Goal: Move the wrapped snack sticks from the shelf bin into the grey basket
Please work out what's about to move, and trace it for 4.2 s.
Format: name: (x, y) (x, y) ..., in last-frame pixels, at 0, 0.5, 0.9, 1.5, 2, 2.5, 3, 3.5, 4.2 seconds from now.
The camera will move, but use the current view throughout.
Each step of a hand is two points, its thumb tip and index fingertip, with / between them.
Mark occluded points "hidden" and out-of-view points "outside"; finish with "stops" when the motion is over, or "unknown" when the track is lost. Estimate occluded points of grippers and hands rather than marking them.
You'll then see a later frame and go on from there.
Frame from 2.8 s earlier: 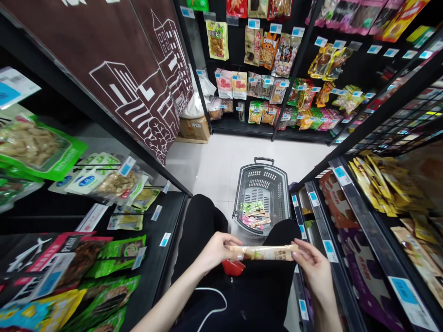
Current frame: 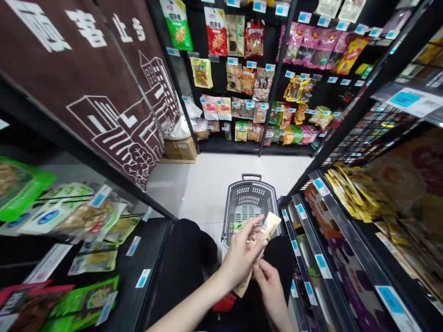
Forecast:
beige wrapped snack stick: (257, 253) (256, 263) (250, 263) (252, 272) (246, 292) (246, 299) (241, 291) (241, 292) (254, 272)
left hand: (265, 241)/(264, 220) (255, 268)/(261, 255) (252, 263)/(250, 262) (244, 285)/(249, 272) (234, 311)/(244, 312) outside/(246, 305) (260, 279)/(262, 273) outside/(254, 290) (236, 277)/(239, 279)
right hand: (255, 262)/(247, 265) (271, 256)/(270, 248) (264, 262)/(263, 249) (273, 254)/(270, 255) (274, 256)/(271, 257) (272, 253)/(270, 255) (264, 251)/(261, 253) (266, 249)/(263, 251) (271, 265)/(272, 251)

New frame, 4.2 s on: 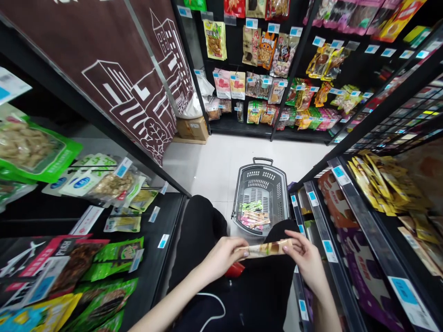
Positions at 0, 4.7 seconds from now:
left hand: (249, 251)/(251, 253) (275, 246)/(274, 244)

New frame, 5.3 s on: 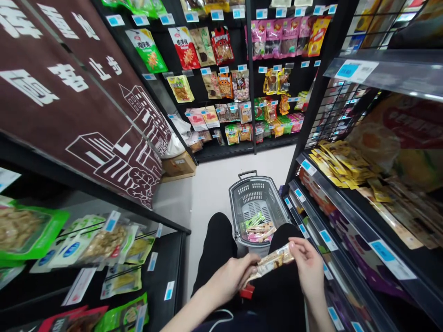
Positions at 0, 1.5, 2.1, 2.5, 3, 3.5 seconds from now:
beige wrapped snack stick: (270, 263) (260, 267) (259, 269) (264, 268) (257, 275) (257, 272)
left hand: (255, 268)/(261, 264) (236, 275)/(240, 267) (241, 267)/(245, 273) (255, 275)/(259, 269) (250, 284)/(256, 285) (241, 286)/(245, 278)
right hand: (290, 243)/(289, 241) (284, 247)/(283, 245) (282, 256)/(285, 248) (273, 254)/(275, 249) (278, 250)/(277, 247) (281, 262)/(277, 249)

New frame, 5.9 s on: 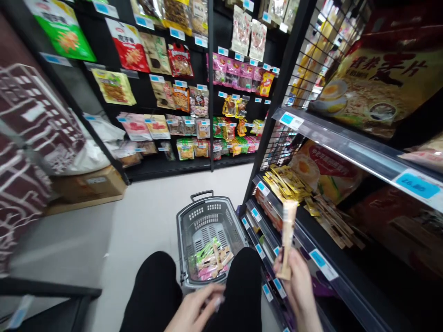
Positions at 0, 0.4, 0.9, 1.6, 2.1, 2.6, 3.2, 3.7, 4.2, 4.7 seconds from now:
beige wrapped snack stick: (287, 239) (212, 281) (213, 287) (208, 316) (222, 297) (220, 315) (215, 319) (218, 300) (196, 331) (199, 296)
right hand: (290, 250)/(281, 252) (223, 286)/(217, 295) (228, 277)/(226, 280) (223, 286)/(220, 286) (243, 268)/(243, 271) (247, 270)/(246, 275) (248, 292)/(243, 291) (238, 290)/(245, 275) outside (199, 306)/(201, 311)

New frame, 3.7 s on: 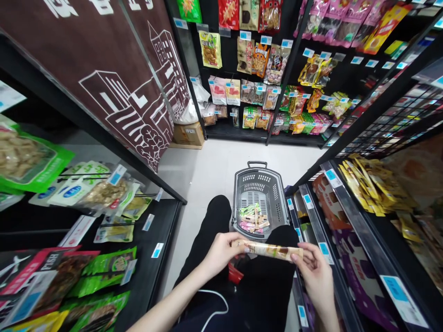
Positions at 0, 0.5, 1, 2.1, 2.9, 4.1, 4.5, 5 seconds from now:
beige wrapped snack stick: (273, 251) (258, 262) (268, 240) (267, 239) hidden hidden hidden hidden
beige wrapped snack stick: hidden hidden hidden hidden hidden (440, 290) (275, 241) (264, 232)
left hand: (250, 248)/(250, 245) (267, 231)/(262, 233) (286, 207)/(270, 205) (246, 225)/(250, 219) (235, 240)/(239, 237) (257, 247)/(261, 242) (288, 222)/(291, 221) (270, 236)/(270, 222)
right hand: (293, 255)/(299, 246) (261, 279)/(261, 276) (265, 247)/(263, 251) (294, 248)/(289, 245) (325, 215)/(324, 216) outside/(422, 277) (281, 236)/(269, 236) (276, 227)/(274, 225)

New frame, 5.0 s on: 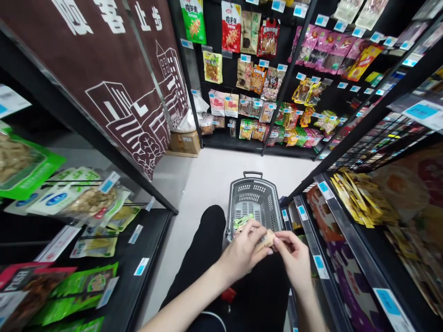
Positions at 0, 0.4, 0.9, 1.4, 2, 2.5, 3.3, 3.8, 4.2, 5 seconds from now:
beige wrapped snack stick: (263, 243) (263, 243) (266, 251) (265, 261) (267, 275) (259, 280) (250, 268) (252, 256) (257, 247) (255, 250)
left hand: (269, 247)/(268, 233) (268, 243)/(268, 241) (269, 253)/(271, 246) (255, 260)/(257, 257) (251, 302)/(264, 282) (241, 276)/(252, 296) (235, 255)/(236, 248) (252, 236)/(250, 221) (250, 217)/(246, 211) (235, 225)/(229, 225)
right hand: (275, 238)/(272, 236) (277, 243)/(274, 239) (279, 241)/(277, 236) (288, 245)/(287, 240) (294, 243)/(292, 237) (297, 257)/(295, 255) (268, 285)/(268, 282) (249, 262)/(250, 277) (264, 267)/(261, 277) (272, 271)/(271, 270)

